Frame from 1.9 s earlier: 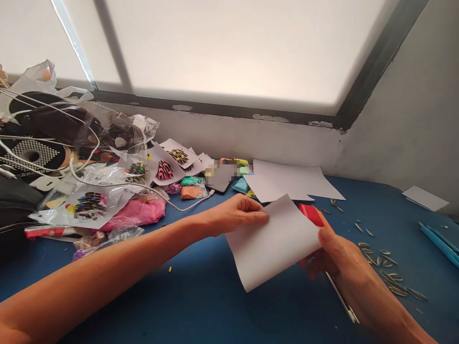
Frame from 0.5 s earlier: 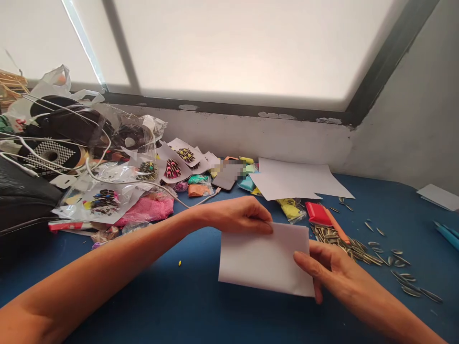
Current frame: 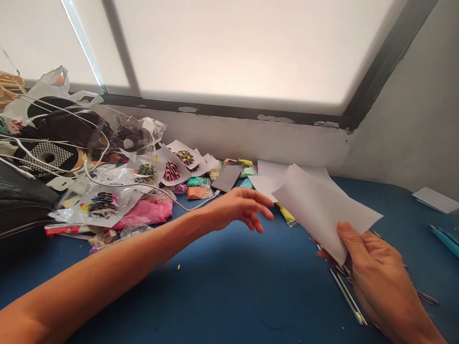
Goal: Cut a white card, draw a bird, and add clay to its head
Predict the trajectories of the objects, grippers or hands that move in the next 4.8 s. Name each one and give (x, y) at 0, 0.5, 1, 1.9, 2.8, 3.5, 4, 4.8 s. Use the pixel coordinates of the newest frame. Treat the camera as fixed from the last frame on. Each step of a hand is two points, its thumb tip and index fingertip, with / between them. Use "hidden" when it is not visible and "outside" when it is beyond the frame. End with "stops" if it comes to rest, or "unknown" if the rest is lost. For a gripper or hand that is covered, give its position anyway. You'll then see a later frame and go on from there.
white paper card: (323, 210) (299, 222) (307, 221) (266, 258) (315, 218) (300, 233) (291, 230) (302, 218)
left hand: (273, 212)/(274, 208) (316, 259)/(305, 260) (294, 229)/(285, 247) (270, 236)/(270, 234) (270, 239)/(280, 226) (263, 244)/(276, 238) (273, 211)/(271, 217) (289, 228)/(288, 231)
right hand: (329, 219)/(325, 228) (314, 231)/(304, 234) (323, 226)/(316, 227) (277, 252)/(277, 260) (327, 253)/(330, 255) (322, 225)/(313, 222) (311, 228)/(309, 235) (314, 229)/(313, 225)

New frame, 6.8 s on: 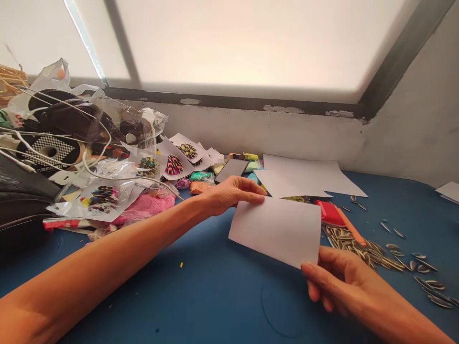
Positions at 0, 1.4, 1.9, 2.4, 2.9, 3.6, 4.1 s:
white paper card: (278, 230) (295, 258) (285, 293) (289, 287) (286, 242) (294, 234) (289, 239)
left hand: (267, 200)/(265, 196) (275, 215)/(263, 219) (288, 266)/(272, 266) (287, 258)/(276, 262) (288, 218)/(281, 230) (289, 213)/(287, 223) (284, 217)/(282, 225)
right hand: (294, 265)/(300, 281) (308, 237)/(300, 239) (292, 263)/(287, 267) (297, 261)/(293, 255) (322, 229)/(307, 243) (306, 240)/(305, 274) (315, 235)/(311, 262)

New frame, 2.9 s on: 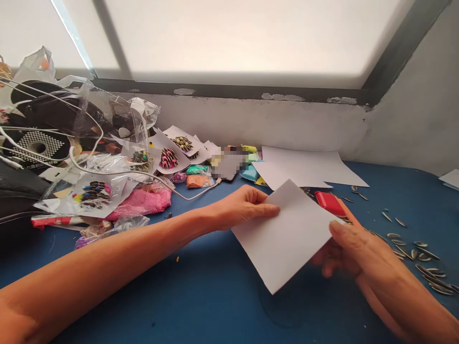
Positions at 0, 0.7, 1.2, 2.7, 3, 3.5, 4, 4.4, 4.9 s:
white paper card: (285, 234) (294, 226) (288, 231) (288, 237) (282, 236) (316, 184) (314, 199) (319, 203) (327, 202)
left hand: (287, 210)/(280, 222) (288, 204)/(286, 214) (283, 208)/(281, 217) (283, 214)/(276, 223) (285, 217)/(277, 223) (317, 249)/(317, 236) (314, 227)/(301, 245) (283, 190)/(263, 203) (255, 169)/(260, 178)
right hand: (323, 220)/(307, 235) (306, 232)/(304, 266) (316, 227)/(311, 254) (340, 208)/(327, 237) (312, 240)/(327, 268) (335, 215)/(329, 230) (303, 240)/(297, 245) (294, 244)/(292, 257) (300, 241)/(298, 247)

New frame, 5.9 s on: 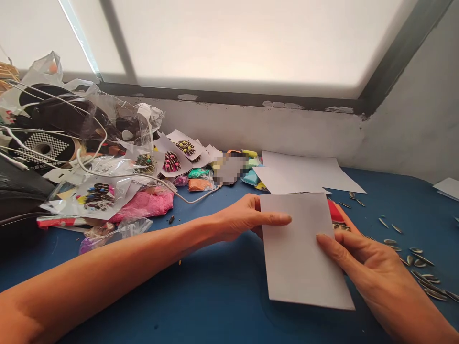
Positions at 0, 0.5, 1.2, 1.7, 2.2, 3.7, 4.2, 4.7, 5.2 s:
white paper card: (303, 250) (291, 284) (299, 273) (287, 244) (288, 228) (272, 226) (272, 245) (286, 236) (280, 248)
left hand: (295, 218)/(293, 220) (285, 229)/(279, 232) (278, 233)/(269, 233) (283, 218)/(274, 227) (284, 204)/(267, 212) (268, 216)/(259, 221) (264, 221)/(257, 227) (278, 216)/(266, 217) (281, 219)/(275, 226)
right hand: (313, 233)/(305, 242) (292, 271)/(296, 276) (308, 244)/(312, 246) (314, 234)/(303, 239) (314, 230)/(305, 231) (318, 228)/(303, 226) (305, 237)/(303, 228) (312, 229)/(309, 244) (307, 234)/(299, 250)

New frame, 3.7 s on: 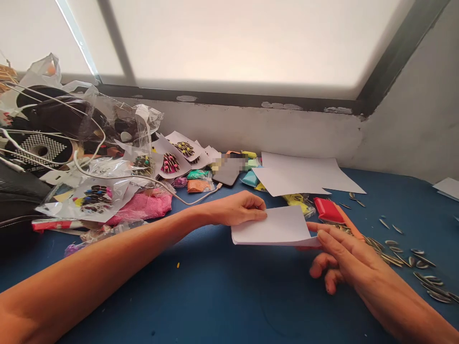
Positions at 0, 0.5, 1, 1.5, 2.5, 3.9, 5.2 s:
white paper card: (273, 227) (273, 247) (286, 238) (280, 251) (273, 243) (285, 267) (268, 259)
left hand: (268, 218)/(259, 223) (264, 223)/(257, 229) (278, 218)/(266, 219) (282, 221)/(276, 228) (282, 219)/(276, 223) (293, 213)/(286, 231) (280, 213)/(260, 220)
right hand: (319, 229)/(304, 228) (306, 239)/(303, 229) (313, 231)/(309, 246) (307, 236)/(299, 253) (315, 232)/(311, 211) (317, 231)/(331, 277) (307, 234)/(309, 268)

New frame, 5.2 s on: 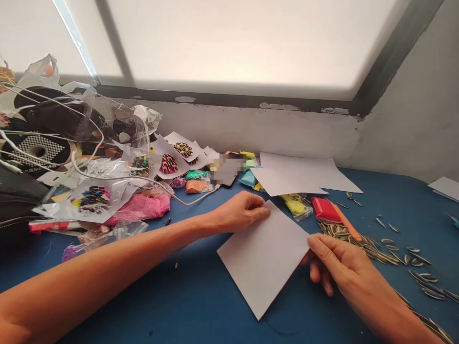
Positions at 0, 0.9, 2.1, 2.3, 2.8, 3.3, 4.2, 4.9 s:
white paper card: (265, 258) (272, 244) (279, 246) (274, 249) (267, 258) (307, 198) (252, 250) (243, 235)
left hand: (277, 212)/(257, 220) (280, 207)/(269, 221) (275, 204)/(269, 215) (276, 207)/(269, 217) (284, 219)/(276, 227) (304, 241)/(301, 238) (290, 254)/(295, 237) (275, 237)/(273, 218)
right hand: (303, 232)/(305, 266) (299, 233)/(299, 261) (295, 235)/(300, 272) (300, 235)/(300, 263) (298, 242)/(306, 266) (315, 226)/(309, 221) (318, 241)/(316, 249) (338, 256)/(359, 280)

